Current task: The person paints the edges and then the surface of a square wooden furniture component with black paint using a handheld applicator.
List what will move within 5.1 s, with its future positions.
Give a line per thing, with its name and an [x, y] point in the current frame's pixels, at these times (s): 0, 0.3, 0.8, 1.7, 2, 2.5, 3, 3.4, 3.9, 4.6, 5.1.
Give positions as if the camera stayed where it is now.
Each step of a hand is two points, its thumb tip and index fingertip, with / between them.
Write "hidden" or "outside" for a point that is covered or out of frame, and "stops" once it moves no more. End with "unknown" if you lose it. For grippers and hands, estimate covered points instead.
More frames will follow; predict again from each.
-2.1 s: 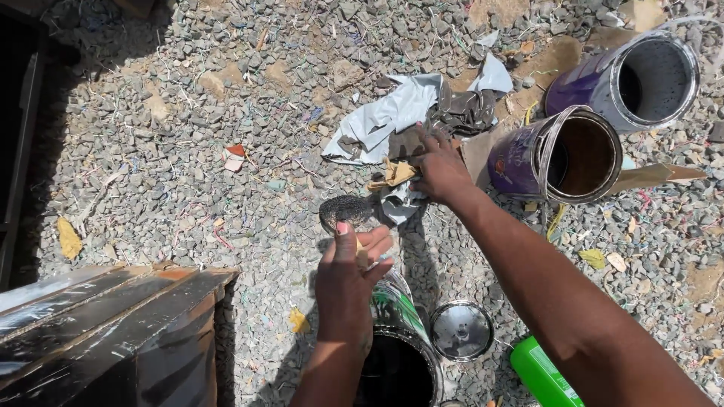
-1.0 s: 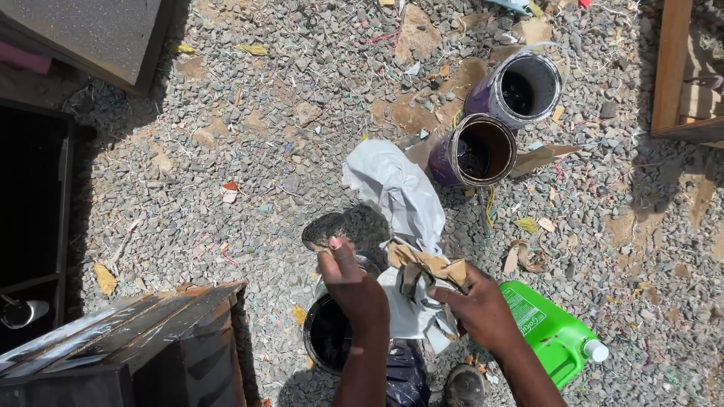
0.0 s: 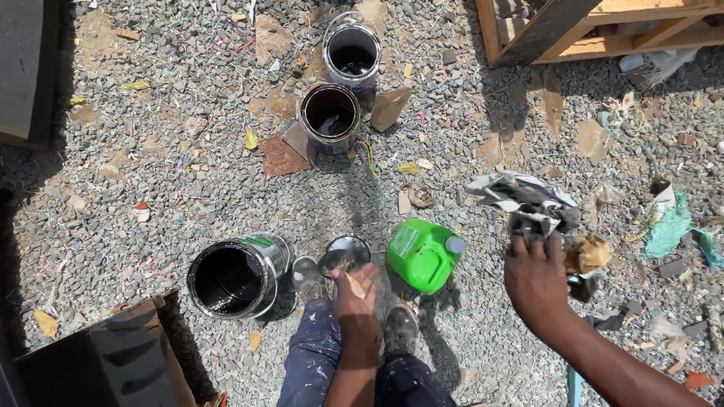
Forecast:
paint-soaked sponge applicator: [338, 263] [397, 274] [321, 331] [196, 335] [208, 326] [231, 265] [236, 273] [240, 280] [253, 285] [215, 306] outside
bunch of crumpled grey sheet and brown paper scraps: [540, 215] outside hidden hidden hidden hidden hidden hidden hidden hidden hidden
left hand: [336, 270]/[364, 265] [398, 290]/[414, 290] [323, 350]/[341, 362] [176, 371]/[189, 352] [180, 359]/[191, 340] [201, 348]/[214, 332] [198, 358]/[211, 342] [201, 347]/[215, 331] [209, 328]/[227, 312] [217, 363]/[219, 360] outside
right hand: [494, 281]/[478, 272] [433, 296]/[433, 289] [318, 353]/[311, 332] [218, 333]/[223, 323] [228, 327]/[237, 317] [238, 273]/[239, 263] [261, 255]/[263, 257] [247, 272]/[236, 269] [237, 279]/[250, 274] [208, 301]/[210, 304] outside

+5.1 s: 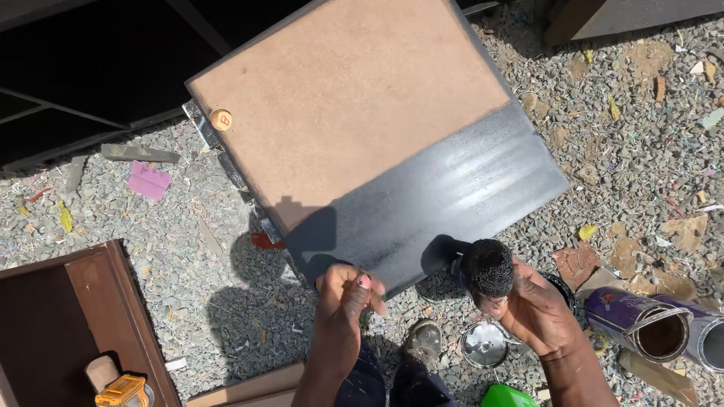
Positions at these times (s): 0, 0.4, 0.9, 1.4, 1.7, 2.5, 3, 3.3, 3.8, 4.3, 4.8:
paint-soaked sponge applicator: [489, 269] [388, 162] [394, 149] [484, 98] [305, 218] [498, 89] [376, 151] [424, 116] [529, 69] [359, 142] [429, 225]
left hand: [364, 281]/[367, 287] [253, 148]/[265, 177] [292, 94]/[277, 134] [239, 163]/[283, 146] [238, 129]/[272, 148] [308, 102]/[285, 131] [305, 97]/[278, 128] [302, 98]/[281, 128] [307, 99]/[281, 123] [304, 94]/[277, 121] [305, 101]/[285, 128]
right hand: [511, 276]/[491, 261] [379, 163]/[393, 159] [386, 160]/[390, 154] [492, 96]/[492, 100] [308, 237]/[315, 220] [495, 107]/[496, 111] [386, 156]/[387, 152] [418, 138]/[424, 132] [525, 77]/[526, 74] [372, 151]/[370, 145] [241, 216]/[248, 212]

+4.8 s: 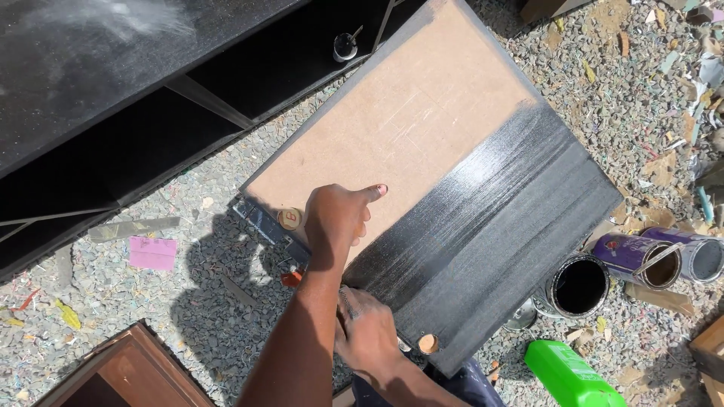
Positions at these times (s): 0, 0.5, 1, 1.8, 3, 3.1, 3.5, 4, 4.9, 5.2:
paint-soaked sponge applicator: [511, 267] [586, 324] [581, 294] hidden [555, 294] [560, 297] [565, 292] [558, 298] [535, 273] [527, 259]
left hand: [385, 189]/[372, 222] [482, 299]/[471, 334] [615, 362]/[594, 341] [610, 348]/[564, 330] [566, 357]/[545, 339] [557, 355]/[537, 336] [471, 300]/[472, 288] [476, 298]/[500, 297] [456, 297]/[445, 289] [448, 306]/[421, 304]
right hand: [345, 315]/[350, 308] [589, 329]/[602, 324] [586, 297]/[586, 291] [559, 289]/[550, 287] [566, 286]/[560, 285] [570, 285]/[564, 285] [571, 290]/[569, 286] [561, 289]/[556, 290] [542, 283]/[532, 276] [523, 279]/[521, 268]

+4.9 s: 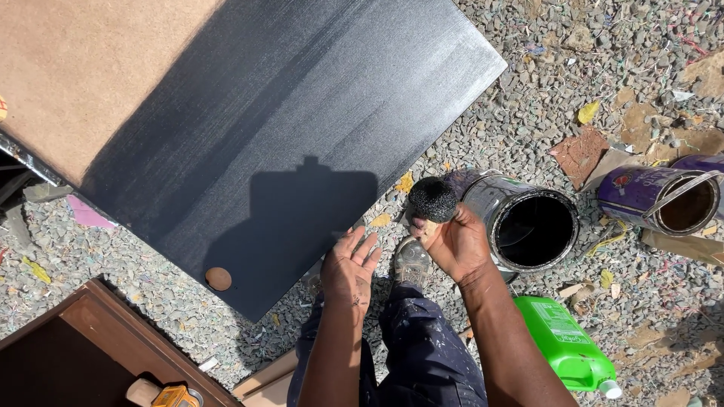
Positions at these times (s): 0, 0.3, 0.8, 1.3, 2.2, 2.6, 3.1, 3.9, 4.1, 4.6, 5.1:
paint-soaked sponge applicator: [432, 201] [437, 186] [542, 117] [506, 84] [576, 174] [703, 132] [607, 16] [351, 197] [303, 196] [274, 165] [267, 185]
left hand: [351, 238]/[352, 231] [342, 249]/[319, 248] [323, 275]/[327, 269] [282, 312]/[251, 303] [339, 342]/[309, 330] [291, 334]/[254, 322] [307, 332]/[271, 326] [161, 242]/[180, 231] [175, 164]/[178, 191] [160, 155]/[162, 182] [162, 132]/[135, 184]
right hand: [441, 214]/[430, 205] [431, 212]/[429, 198] [527, 120]/[499, 105] [489, 89]/[479, 75] [549, 169]/[534, 159] [642, 132]/[615, 136] [569, 57]/[548, 100] [378, 194]/[349, 191] [313, 184]/[308, 189] [259, 180]/[288, 160] [277, 195]/[273, 182]

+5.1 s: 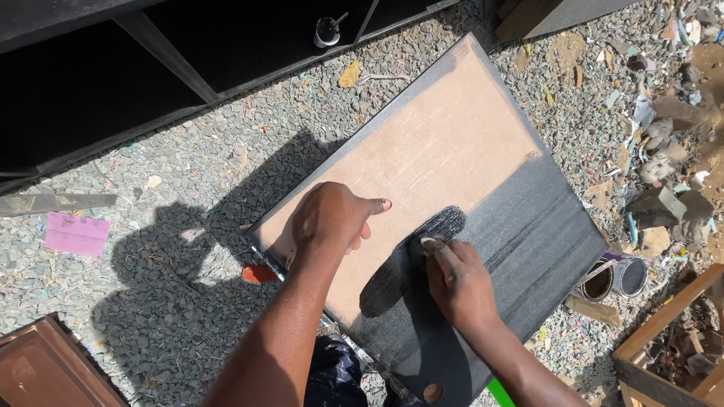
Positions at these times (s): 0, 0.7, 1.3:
paint-soaked sponge applicator: [428, 245] [423, 248] [392, 265]
right hand: [438, 253]/[434, 244] [436, 261]/[430, 246] [404, 271]/[401, 268]

